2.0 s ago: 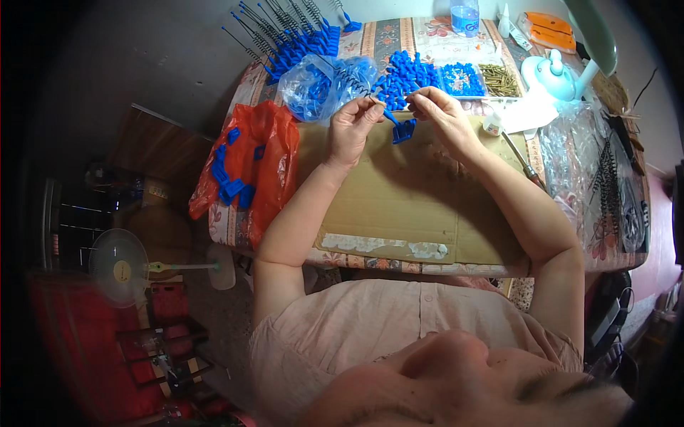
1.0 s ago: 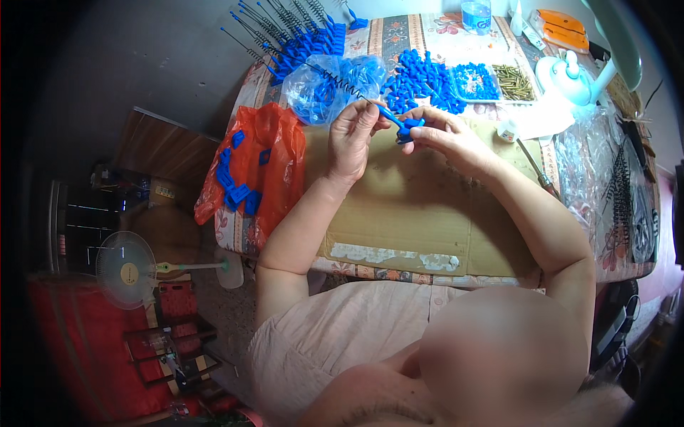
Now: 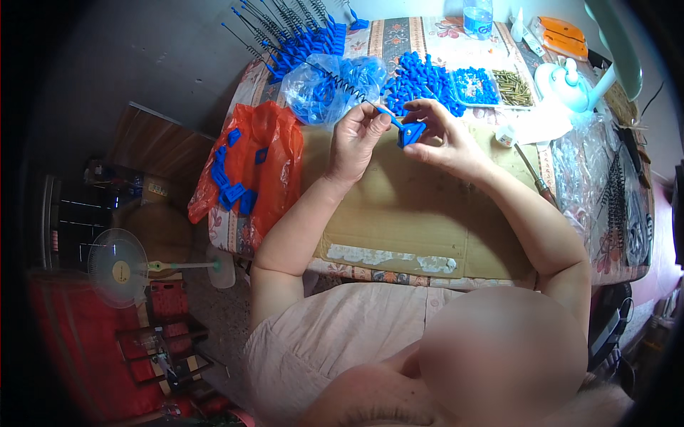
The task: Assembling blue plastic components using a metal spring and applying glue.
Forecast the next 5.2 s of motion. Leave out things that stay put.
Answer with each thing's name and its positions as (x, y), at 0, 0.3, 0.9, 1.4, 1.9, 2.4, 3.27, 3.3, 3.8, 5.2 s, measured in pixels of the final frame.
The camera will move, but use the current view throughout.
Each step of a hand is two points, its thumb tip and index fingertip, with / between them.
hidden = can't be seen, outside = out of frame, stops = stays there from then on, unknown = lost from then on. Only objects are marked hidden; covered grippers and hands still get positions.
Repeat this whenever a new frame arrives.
black wire spring assembly with blue stem and base: (373, 104) (376, 106) (376, 104) (378, 100) (379, 99) (379, 105) (377, 114) (377, 114) (382, 113) (383, 120)
left hand: (384, 117)/(389, 115) (390, 120)/(389, 122) (385, 117)/(389, 115) (381, 117)/(389, 112) (382, 118)/(390, 112) (386, 123)/(392, 117) (392, 130)/(396, 119) (392, 131)/(396, 119) (396, 135)/(401, 124) (395, 141)/(402, 131)
right hand: (408, 148)/(408, 108) (405, 160)/(412, 119) (407, 142)/(405, 124) (417, 131)/(401, 126) (411, 147)/(400, 129) (405, 163)/(408, 127) (411, 145)/(411, 133) (412, 144)/(411, 133) (411, 138)/(405, 137) (411, 143)/(412, 148)

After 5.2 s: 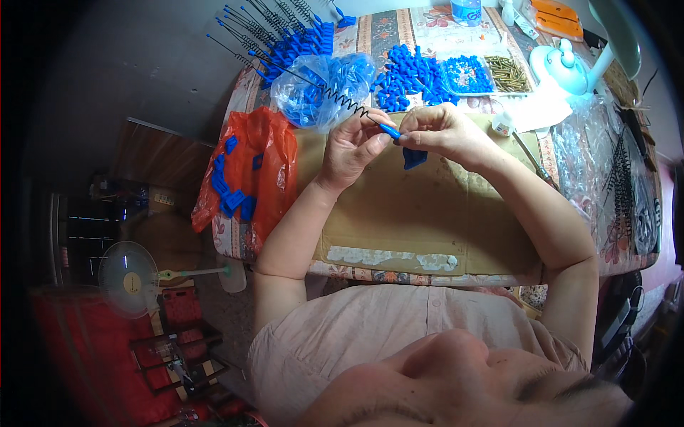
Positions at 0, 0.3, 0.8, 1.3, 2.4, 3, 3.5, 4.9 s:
left hand: (386, 139)/(392, 129) (383, 136)/(389, 125) (387, 137)/(393, 126) (382, 130)/(383, 123) (382, 129)/(385, 122) (380, 130)/(385, 122) (383, 130)/(386, 124) (381, 125)/(393, 128)

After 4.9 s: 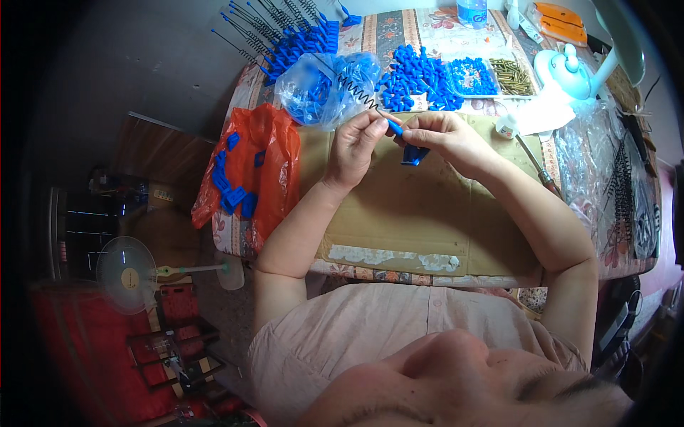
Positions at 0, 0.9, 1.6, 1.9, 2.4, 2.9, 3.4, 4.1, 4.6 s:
black wire spring assembly with blue stem and base: (382, 114) (346, 82) (330, 11) (329, 16) (339, 16) (323, 21) (319, 23) (312, 26) (312, 26)
left hand: (386, 124)/(398, 127) (338, 78)/(345, 76) (342, 8)/(340, 10) (338, 14)/(338, 19) (353, 14)/(351, 14) (324, 4)/(324, 4) (319, 95)/(319, 90) (353, 94)/(345, 89) (352, 93)/(347, 84)
right hand: (406, 133)/(402, 141) (407, 130)/(395, 126) (396, 167)/(388, 164) (397, 169)/(390, 165) (403, 169)/(396, 162) (399, 170)/(389, 164) stops

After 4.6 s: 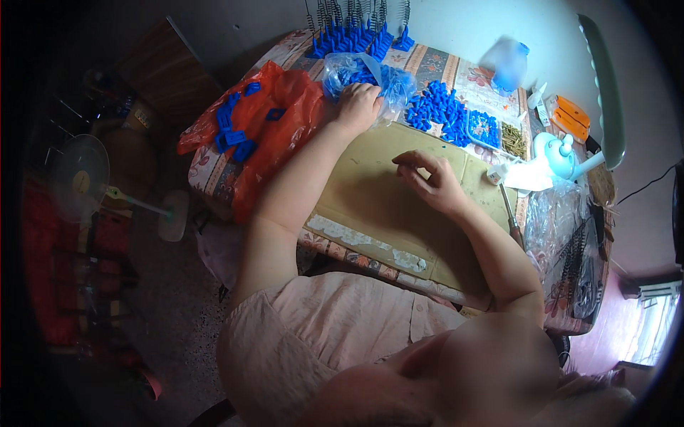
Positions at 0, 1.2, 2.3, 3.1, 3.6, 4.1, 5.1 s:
left hand: (380, 98)/(379, 90) (381, 98)/(378, 89) (380, 99)/(377, 92) (378, 87)/(375, 78) (221, 104)/(217, 106) (247, 92)/(247, 92) (260, 94)/(261, 92)
right hand: (404, 170)/(398, 162) (512, 403)/(513, 381) (498, 394)/(503, 374) (458, 415)/(466, 399) (478, 408)/(488, 395) (468, 397)/(480, 386) (444, 397)/(459, 389)

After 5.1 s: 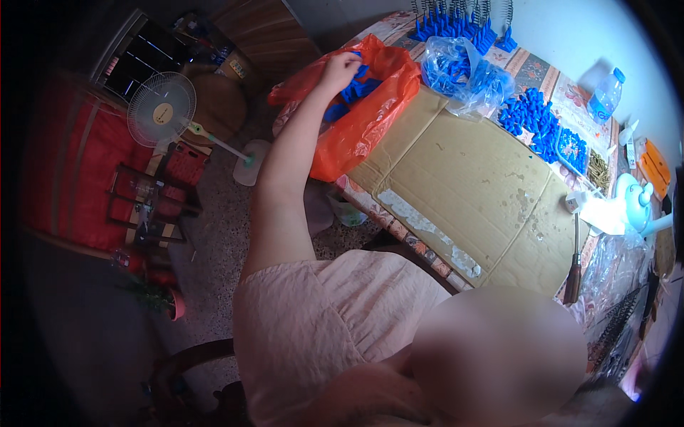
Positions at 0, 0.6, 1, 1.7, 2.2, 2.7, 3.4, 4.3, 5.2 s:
blue square plate with round hole: hidden hidden (314, 73) (503, 177) (503, 183) stops
blue slotted base block: hidden (364, 83) (305, 71) (498, 170) (491, 177) (481, 162) (464, 139) stops
left hand: (358, 63)/(360, 61) (370, 91)/(363, 85) (314, 69)/(310, 70) (504, 174)/(510, 166) (504, 190)/(511, 173) (495, 203)/(508, 181) (492, 153)/(497, 144) (506, 179)/(502, 175) (500, 190)/(506, 173)
right hand: (434, 414)/(452, 412) (422, 414)/(436, 417) (404, 409)/(418, 415) (411, 384)/(420, 392) (412, 369)/(418, 378) (393, 344)/(395, 356) (547, 383)/(554, 391) (569, 385)/(573, 393) (570, 218)/(575, 210)

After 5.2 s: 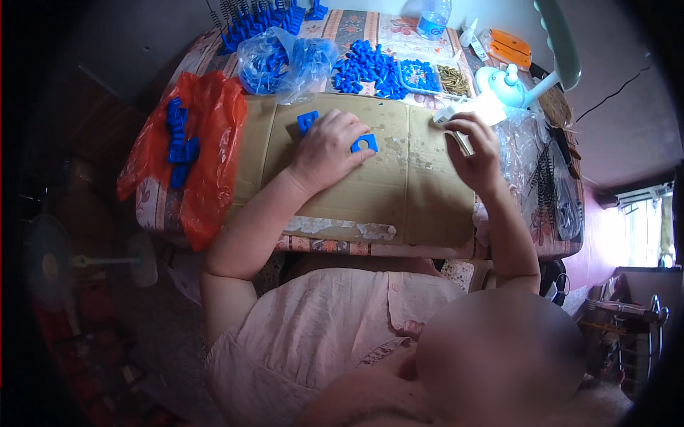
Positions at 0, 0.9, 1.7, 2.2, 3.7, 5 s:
blue square plate with round hole: (363, 144) (376, 174) (386, 172) (384, 171) (373, 139) (379, 136)
left hand: (368, 150)/(366, 132) (383, 180)/(383, 173) (383, 162)/(379, 163) (383, 165)/(385, 163) (367, 136)/(387, 134) (363, 128)/(393, 134)
right hand: (448, 136)/(450, 127) (396, 179)/(409, 168) (395, 180)/(403, 173) (396, 180)/(401, 175) (458, 118)/(473, 117) (433, 139)/(426, 113)

